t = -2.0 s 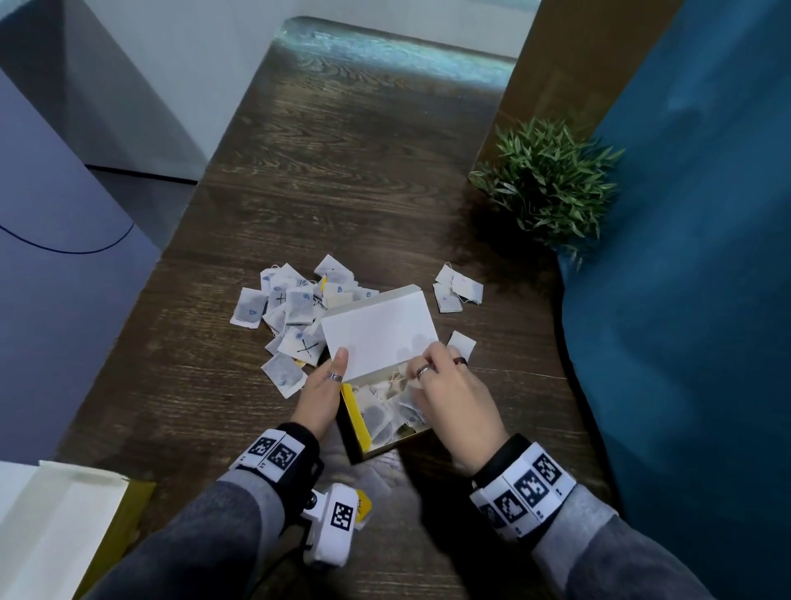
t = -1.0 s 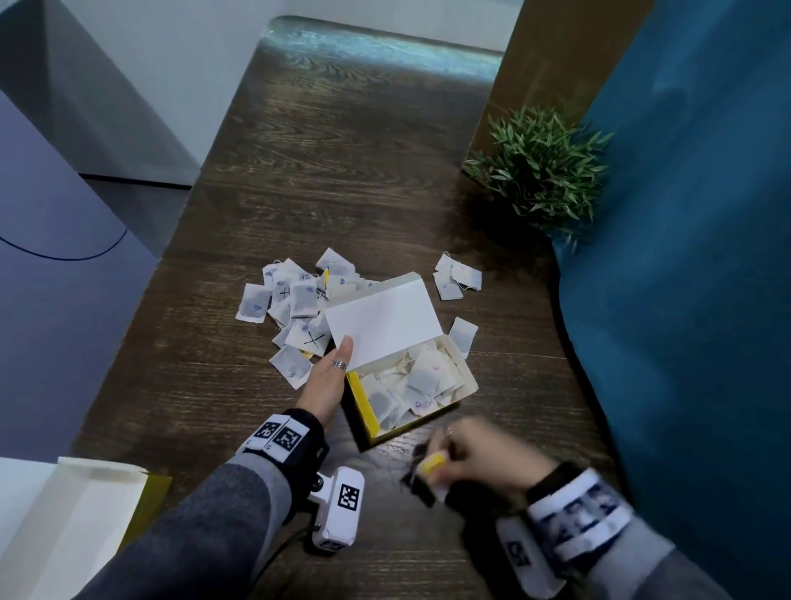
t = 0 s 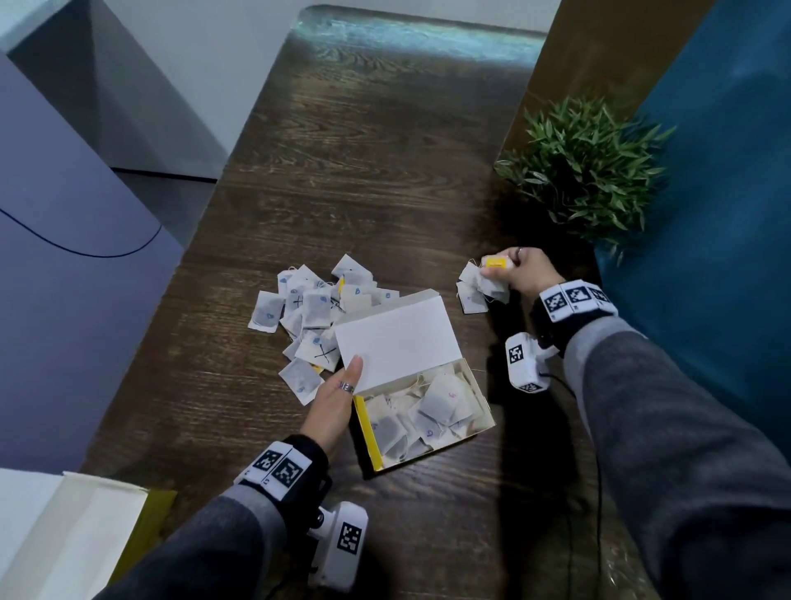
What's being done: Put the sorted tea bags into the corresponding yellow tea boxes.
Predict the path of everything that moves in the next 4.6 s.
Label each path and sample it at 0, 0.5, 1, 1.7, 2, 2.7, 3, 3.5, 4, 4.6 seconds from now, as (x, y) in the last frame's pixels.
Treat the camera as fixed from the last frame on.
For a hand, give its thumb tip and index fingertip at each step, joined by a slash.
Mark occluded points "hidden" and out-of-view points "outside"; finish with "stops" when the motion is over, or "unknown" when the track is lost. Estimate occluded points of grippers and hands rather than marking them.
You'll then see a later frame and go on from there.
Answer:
yellow Green Tea box: (414, 388) (414, 390) (414, 397) (416, 392) (415, 389) (404, 393) (412, 395) (468, 403) (501, 365) (506, 376)
tea bag with yellow tag: (496, 270) (475, 297) (438, 376) (431, 424) (431, 424) (431, 424) (431, 424) (431, 424) (431, 424) hidden
small bunch of white tea bags: (473, 287) (469, 307) (427, 385) (435, 410) (435, 410) hidden hidden hidden hidden hidden
white tea bag with string: (471, 298) (471, 298) (471, 298) (471, 298) (466, 320) (403, 408) hidden hidden hidden hidden
left hand: (362, 355)/(381, 358) (362, 355)/(383, 361) (363, 356)/(384, 366) (363, 356)/(382, 364) (362, 357)/(383, 363) (364, 357)/(386, 363) (365, 362)/(387, 369) (438, 423)/(420, 370) (447, 365)/(452, 322) (439, 363)/(480, 346)
right hand: (479, 275)/(488, 267) (467, 307)/(473, 297) (421, 396)/(425, 372) (437, 326)/(444, 330) (464, 334)/(460, 314) (409, 400)/(405, 402) (445, 378)/(452, 349) (529, 384)/(517, 371) (570, 360)/(568, 347) (561, 380)/(554, 364)

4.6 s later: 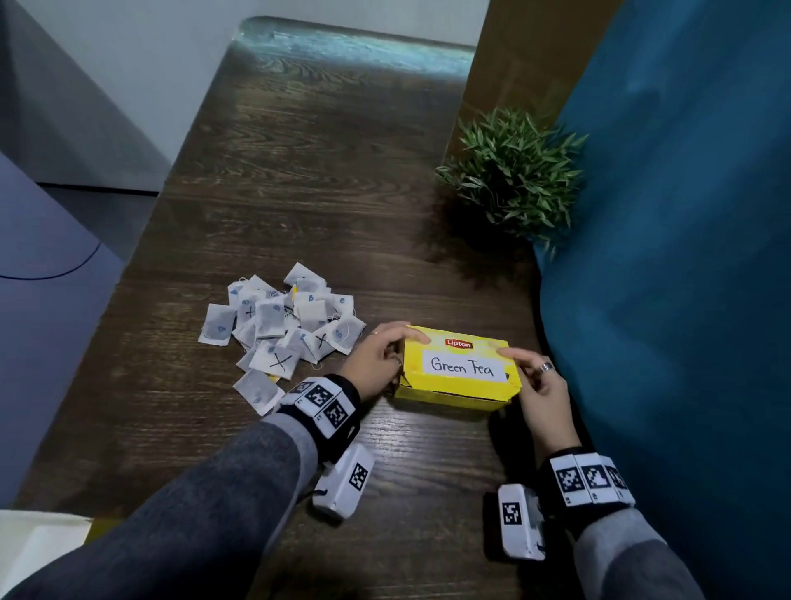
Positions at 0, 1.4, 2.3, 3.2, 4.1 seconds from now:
yellow Green Tea box: (457, 369) (470, 352) stops
yellow Black Tea box: (43, 544) (43, 544) (59, 457) (270, 469) (159, 411)
left hand: (394, 362)/(431, 342) (244, 346)/(235, 289) outside (215, 453)/(224, 419) (92, 404)/(122, 391)
right hand: (508, 368)/(499, 353) (327, 390)/(330, 345) (194, 415)/(194, 383) (328, 420)/(315, 428) (287, 349)/(347, 283)

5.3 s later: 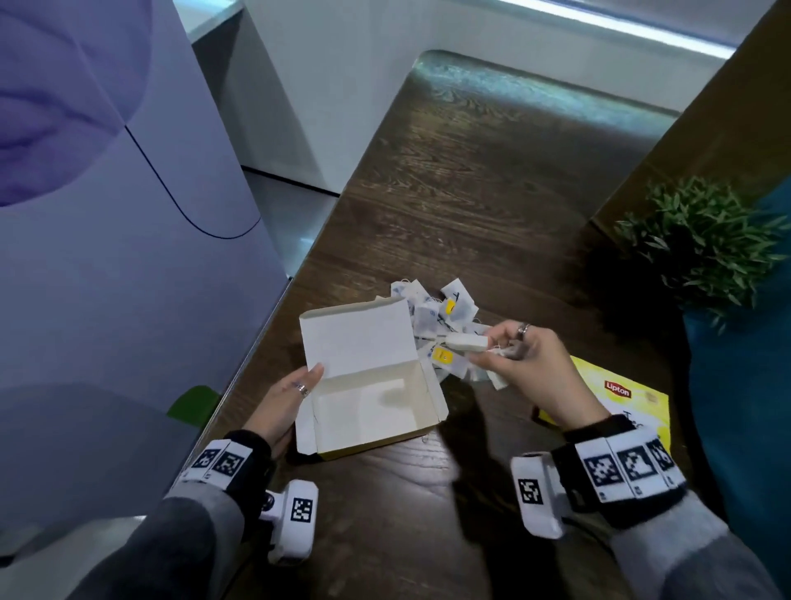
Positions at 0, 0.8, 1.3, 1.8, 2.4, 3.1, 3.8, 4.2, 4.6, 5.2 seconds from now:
yellow Black Tea box: (367, 386) (359, 389) (348, 387) (322, 375) (320, 377) stops
bunch of white tea bags: (476, 345) (335, 422) (303, 419) stops
handful of tea bags with yellow tag: (452, 307) (452, 307) (452, 307) (446, 311) (383, 304) (330, 395) stops
tea bag marked X with yellow tag: hidden hidden hidden (431, 361) (431, 361) (416, 361) (396, 361) (348, 389) stops
bunch of yellow-tagged tea bags: hidden hidden hidden hidden hidden hidden hidden (436, 364) (436, 360) (422, 373)
left hand: (322, 364)/(337, 368) (326, 374)/(339, 380) (306, 369)/(322, 375) (278, 360)/(296, 362) (277, 363)/(298, 365) stops
right hand: (464, 356)/(482, 355) (332, 433)/(349, 424) (406, 329)/(400, 339) (435, 326)/(456, 311) (357, 329)/(358, 307) (362, 329)/(356, 328) (383, 360)/(386, 361) (354, 382)/(362, 391) (436, 373)/(448, 351) (408, 379)/(428, 355)

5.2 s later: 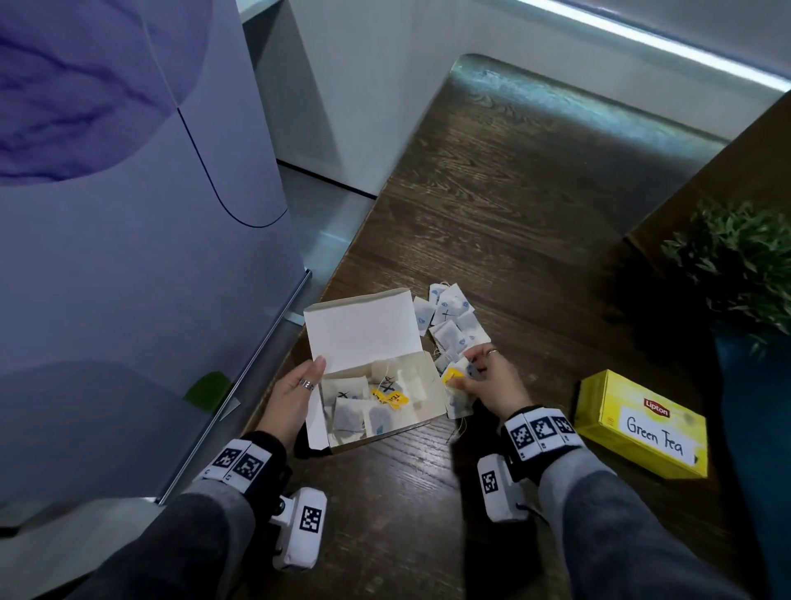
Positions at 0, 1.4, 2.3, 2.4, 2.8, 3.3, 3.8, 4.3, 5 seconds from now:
bunch of yellow-tagged tea bags: (460, 377) (472, 356) (387, 397) (385, 398) (375, 404) (362, 411) (361, 412) (361, 402) (361, 402)
right hand: (446, 382)/(465, 359) (473, 354)/(489, 351) (387, 390)/(392, 363) (388, 392)/(383, 360) (392, 405)/(390, 402) (367, 390)/(355, 387) (371, 399)/(356, 403) (426, 340)/(438, 314) (438, 312)/(448, 305)

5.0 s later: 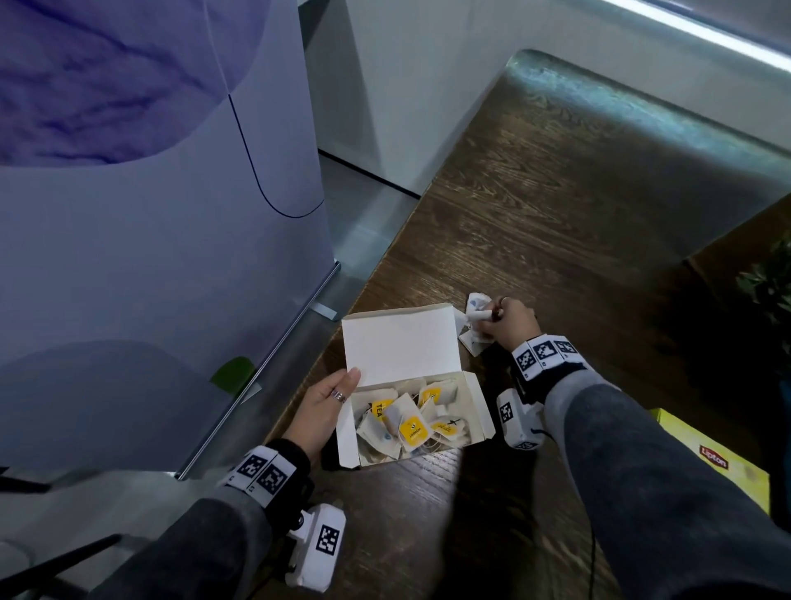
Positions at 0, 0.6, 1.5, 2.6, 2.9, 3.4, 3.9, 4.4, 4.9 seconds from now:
yellow Black Tea box: (410, 396) (408, 399) (403, 398) (389, 392) (382, 394) (389, 394) (467, 367) (480, 381) (487, 386)
handful of white tea bags: (478, 320) (454, 339) (404, 412) (559, 427) stops
white tea bag: (460, 324) (460, 324) (460, 324) (460, 322) (378, 381) (447, 368) stops
left hand: (357, 371)/(375, 376) (359, 371)/(377, 377) (361, 373)/(377, 381) (336, 372)/(353, 382) (339, 372)/(354, 383) (347, 389)/(336, 367) (415, 371)/(421, 335) (417, 369)/(450, 346) (398, 331)/(391, 308)
right hand: (476, 325)/(487, 319) (450, 353)/(460, 337) (401, 422)/(403, 412) (466, 319)/(465, 308) (390, 376)/(390, 360) (455, 401)/(464, 370) (517, 385)/(514, 377) (530, 385)/(525, 362) (553, 372)/(545, 362)

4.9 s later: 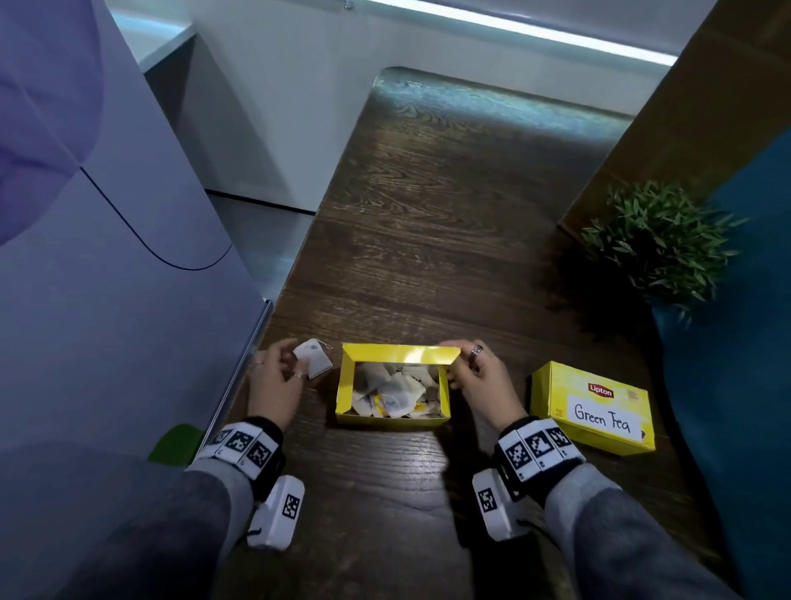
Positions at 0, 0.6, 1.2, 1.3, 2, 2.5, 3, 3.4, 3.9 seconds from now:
yellow Black Tea box: (394, 386) (424, 388) (435, 398) (433, 393) (426, 389) (423, 402) stops
white tea bag with blue mark: (313, 358) (314, 372) (345, 374) (372, 370) (406, 395) hidden hidden hidden hidden
left hand: (305, 358)/(296, 337) (333, 386)/(329, 378) (340, 379)/(339, 365) (365, 374)/(355, 364) (408, 394)/(377, 333) (380, 433)/(409, 384) (377, 445)/(412, 402) (375, 437)/(414, 398) (387, 439)/(404, 416)
right hand: (450, 357)/(437, 350) (488, 370)/(481, 380) (493, 375)/(496, 391) (488, 365)/(494, 382) (481, 367)/(473, 374) (458, 436)/(453, 392) (459, 429)/(455, 395) (459, 424)/(456, 392) (460, 433)/(448, 403)

